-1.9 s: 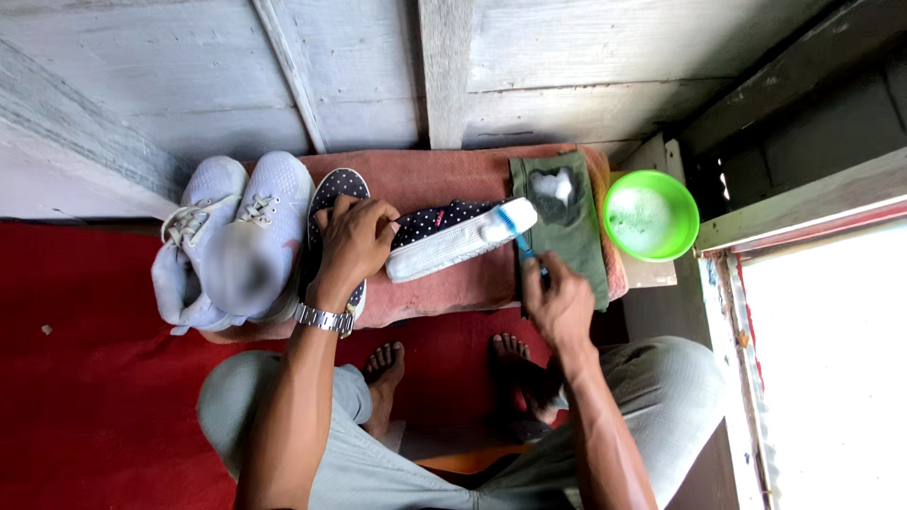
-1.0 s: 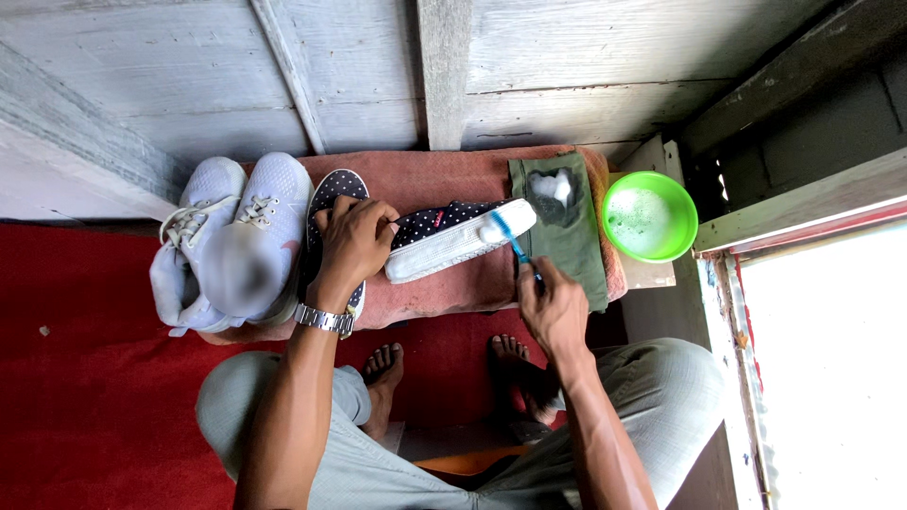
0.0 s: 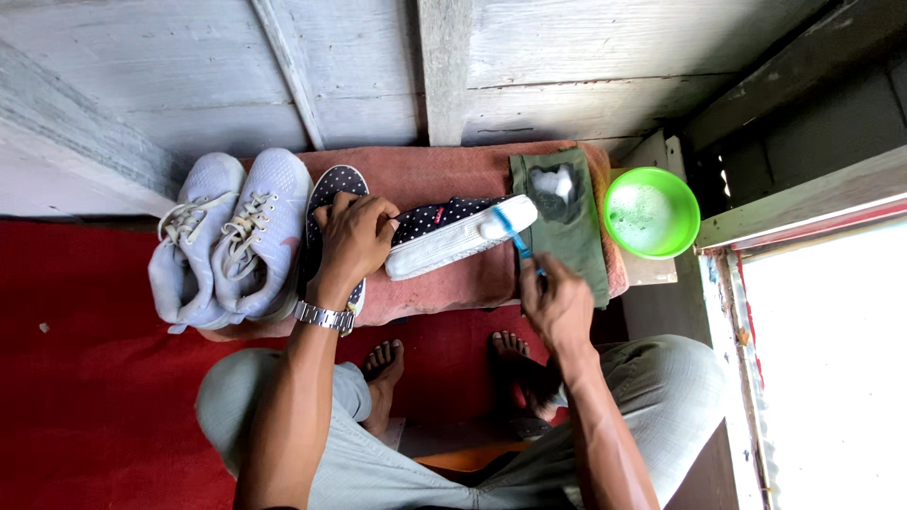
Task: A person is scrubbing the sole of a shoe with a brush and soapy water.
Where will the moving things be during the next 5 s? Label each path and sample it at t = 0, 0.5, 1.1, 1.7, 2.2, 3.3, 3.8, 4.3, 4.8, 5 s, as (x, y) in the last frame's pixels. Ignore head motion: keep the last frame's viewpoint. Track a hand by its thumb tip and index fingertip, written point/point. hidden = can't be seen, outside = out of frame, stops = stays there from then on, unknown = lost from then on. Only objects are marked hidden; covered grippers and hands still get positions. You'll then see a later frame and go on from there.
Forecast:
blue toothbrush: (520, 244) (540, 235) (523, 242) (515, 245) (540, 235) (533, 236) (521, 240) (541, 234) (519, 241) (536, 238)
right hand: (522, 265)/(526, 262) (543, 254)/(543, 254) (528, 260)/(530, 255) (518, 265)/(519, 262) (548, 255)/(547, 253) (535, 259)/(535, 258) (527, 260)/(528, 255) (548, 256)/(545, 254) (524, 263)/(524, 261) (541, 259)/(538, 259)

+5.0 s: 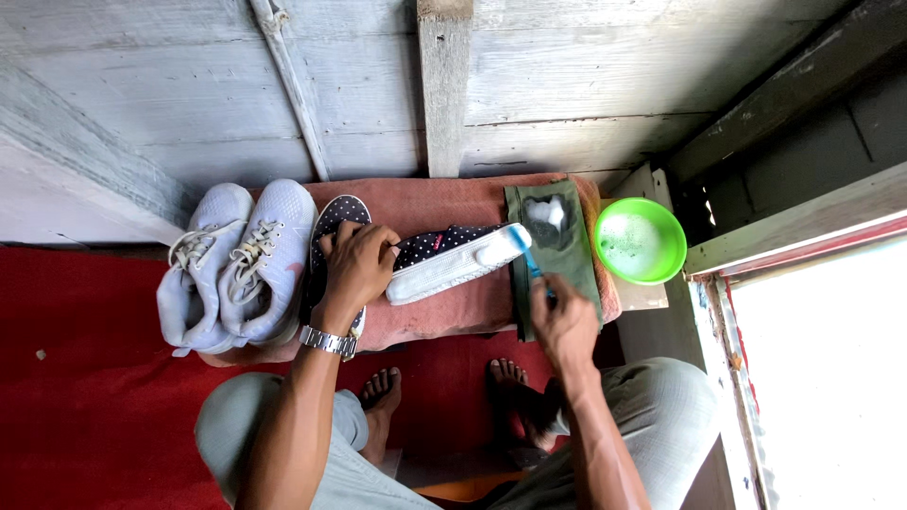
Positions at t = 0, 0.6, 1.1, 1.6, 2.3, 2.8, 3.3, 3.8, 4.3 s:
blue toothbrush: (531, 264) (535, 260) (511, 266) (536, 257) (532, 258) (511, 265) (531, 258) (512, 265) (529, 260)
right hand: (536, 284)/(533, 284) (541, 280)/(542, 279) (516, 291)/(518, 287) (541, 281)/(542, 278) (540, 279)/(540, 278) (520, 286)/(522, 284) (535, 282)/(534, 281) (518, 288)/(521, 288) (533, 282)/(536, 279)

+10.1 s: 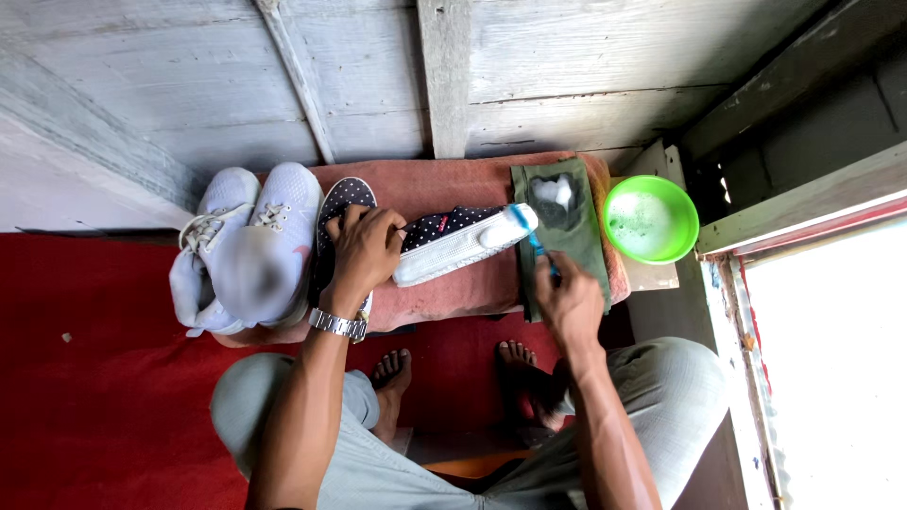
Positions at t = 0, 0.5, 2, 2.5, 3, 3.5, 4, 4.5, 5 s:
blue toothbrush: (534, 242) (512, 247) (538, 241) (549, 238) (529, 245) (542, 236) (553, 235) (537, 241) (534, 242)
right hand: (540, 263)/(540, 262) (514, 271)/(518, 272) (541, 261)/(540, 260) (552, 257)/(550, 256) (533, 263)/(538, 262) (549, 257)/(543, 257) (556, 256)/(550, 257) (543, 259)/(542, 262) (536, 262)/(537, 263)

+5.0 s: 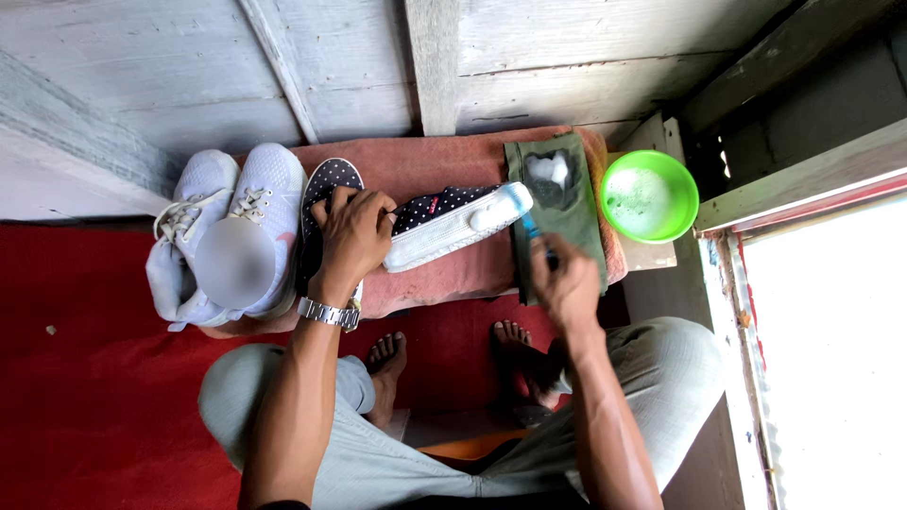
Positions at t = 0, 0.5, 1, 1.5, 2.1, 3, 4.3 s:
blue toothbrush: (529, 224) (529, 221) (529, 222) (512, 231) (516, 228) (505, 233) (511, 236)
right hand: (531, 245)/(532, 245) (532, 241)/(534, 241) (528, 247)/(529, 245) (513, 258)/(515, 255) (517, 255)/(519, 254) (506, 261)/(511, 254) (510, 265)/(512, 258)

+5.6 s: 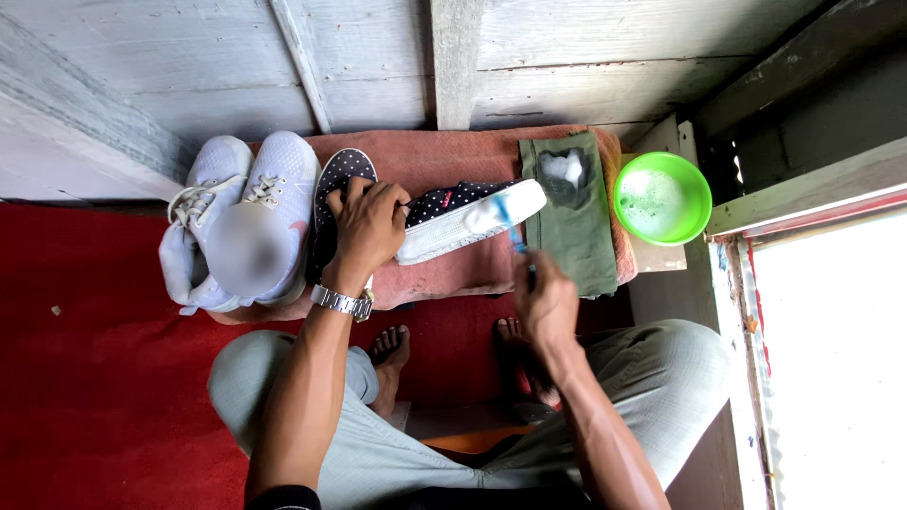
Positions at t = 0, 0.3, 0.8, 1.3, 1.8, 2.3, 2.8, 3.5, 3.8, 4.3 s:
blue toothbrush: (516, 237) (525, 229) (507, 239) (536, 225) (546, 219) (538, 221) (542, 220) (527, 226) (533, 226) (522, 228)
right hand: (515, 265)/(514, 257) (527, 254)/(529, 249) (512, 267)/(511, 260) (539, 250)/(537, 247) (545, 246)/(542, 245) (542, 246)/(543, 249) (543, 245)/(541, 243) (531, 250)/(528, 253) (536, 248)/(534, 250) (524, 253)/(523, 254)

